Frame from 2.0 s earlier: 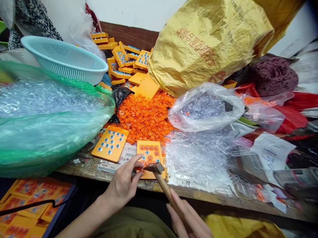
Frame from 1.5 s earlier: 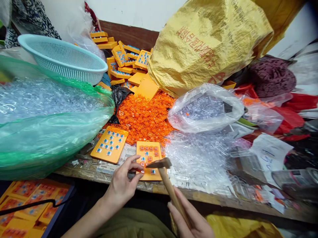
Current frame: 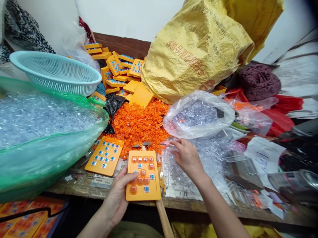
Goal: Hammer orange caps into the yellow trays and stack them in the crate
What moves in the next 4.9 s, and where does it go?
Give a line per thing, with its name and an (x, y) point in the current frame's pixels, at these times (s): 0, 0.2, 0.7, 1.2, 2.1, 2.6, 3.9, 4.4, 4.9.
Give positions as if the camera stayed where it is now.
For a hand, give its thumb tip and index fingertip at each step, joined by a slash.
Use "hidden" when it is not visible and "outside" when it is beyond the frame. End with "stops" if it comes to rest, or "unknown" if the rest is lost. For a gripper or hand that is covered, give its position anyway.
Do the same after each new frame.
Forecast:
yellow tray: (143, 175) (142, 175) (144, 179) (142, 182) (144, 185) (141, 180) (139, 180) stops
orange cap: (133, 190) (133, 189) (134, 194) (134, 200) (134, 205) (130, 198) (133, 203) stops
left hand: (139, 172)/(136, 161) (138, 172)/(136, 162) (134, 168)/(136, 162) (138, 172)/(138, 162) (140, 173)/(137, 166) (136, 171)/(136, 163) (138, 179)/(134, 166) stops
right hand: (174, 148)/(169, 145) (174, 147)/(170, 146) (156, 171)/(144, 171) (148, 176)/(144, 169) (162, 142)/(165, 133) unknown

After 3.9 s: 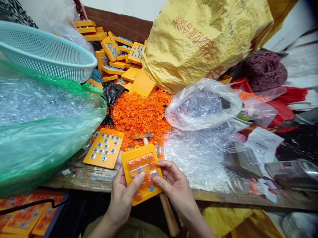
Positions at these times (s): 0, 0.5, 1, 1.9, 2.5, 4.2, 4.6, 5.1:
yellow tray: (143, 173) (142, 173) (142, 173) (145, 167) (145, 164) (139, 191) (139, 178) (147, 174)
orange cap: (138, 196) (137, 195) (137, 195) (136, 186) hidden hidden hidden hidden
left hand: (142, 172)/(136, 159) (142, 171)/(137, 160) (142, 173)/(136, 161) (141, 163)/(137, 149) (143, 167)/(140, 146) (145, 200)/(127, 158) (143, 194)/(128, 157) (135, 175)/(135, 157)
right hand: (153, 177)/(157, 169) (154, 178)/(157, 176) (153, 176)/(163, 163) (176, 133)/(178, 134) (165, 180)/(154, 178) (54, 116)/(50, 118) (112, 140)/(108, 128) (147, 184)/(137, 179)

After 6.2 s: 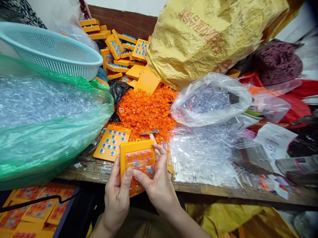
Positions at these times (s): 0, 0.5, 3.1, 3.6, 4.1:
yellow tray: (139, 166) (136, 171) hidden hidden outside
right hand: (134, 169)/(152, 148) (134, 172)/(151, 151) (115, 228)/(107, 226) (119, 228)/(110, 225) (120, 181)/(126, 166)

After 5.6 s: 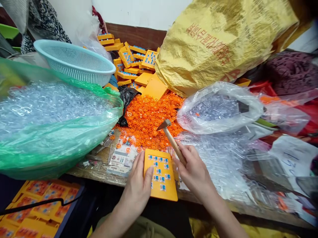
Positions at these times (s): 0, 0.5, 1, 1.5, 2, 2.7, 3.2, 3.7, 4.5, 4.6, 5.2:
wooden-handled hammer: (175, 146) (176, 177) (180, 172) (179, 177) (169, 162) (170, 164) (176, 169) (177, 171) (176, 163) (180, 162) (191, 163)
orange cap: hidden hidden hidden (142, 153) (152, 147) (151, 148) (151, 148) (151, 148) hidden hidden hidden
right hand: (175, 158)/(171, 142) (171, 188)/(174, 176) (176, 181)/(176, 172) (178, 186)/(178, 177) (173, 173)/(170, 155) (173, 173)/(169, 156) (172, 177)/(176, 160) (178, 179)/(176, 165) (179, 172)/(176, 156) (181, 173)/(178, 156) (189, 171)/(194, 156)

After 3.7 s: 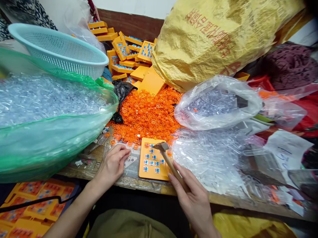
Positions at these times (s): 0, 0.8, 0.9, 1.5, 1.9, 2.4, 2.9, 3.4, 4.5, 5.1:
wooden-handled hammer: (173, 168) (172, 160) (177, 158) (188, 159) (184, 164) (176, 164) (192, 162) (195, 160) (184, 166) (189, 167)
left hand: (128, 154)/(133, 153) (149, 146)/(152, 131) (150, 147)/(152, 131) (157, 138)/(161, 139) (159, 146)/(162, 146) (157, 148)/(160, 131) (157, 148)/(160, 132) (157, 137)/(160, 139) (162, 148)/(166, 131) (162, 148)/(166, 129)
right hand: (174, 176)/(172, 162) (176, 169)/(172, 153) (177, 170)/(174, 153) (186, 168)/(190, 153) (183, 173)/(184, 159) (180, 174)/(177, 158) (190, 171)/(192, 156) (191, 167)/(195, 153) (184, 175)/(183, 158) (186, 174)/(188, 160)

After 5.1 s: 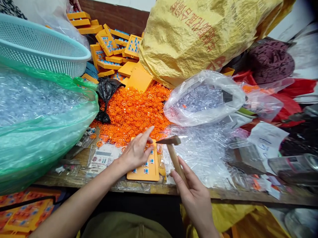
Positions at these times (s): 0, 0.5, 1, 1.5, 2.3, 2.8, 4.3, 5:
wooden-handled hammer: (176, 164) (186, 166) (184, 167) (171, 170) (173, 171) (176, 170) (164, 176) (169, 182)
orange cap: hidden hidden hidden (132, 153) (151, 149) (151, 150) hidden (151, 151)
left hand: (151, 147)/(154, 127) (159, 142)/(164, 142) (137, 142)/(144, 135) (132, 155)/(132, 142) (151, 151)/(156, 137) (146, 150)/(148, 137) (144, 158)/(144, 144) (116, 157)/(122, 154)
right hand: (174, 172)/(176, 157) (180, 167)/(188, 156) (179, 171)/(186, 158) (167, 178)/(170, 163) (174, 182)/(174, 165) (175, 182)/(176, 166) (168, 189)/(166, 170) (169, 195)/(168, 178)

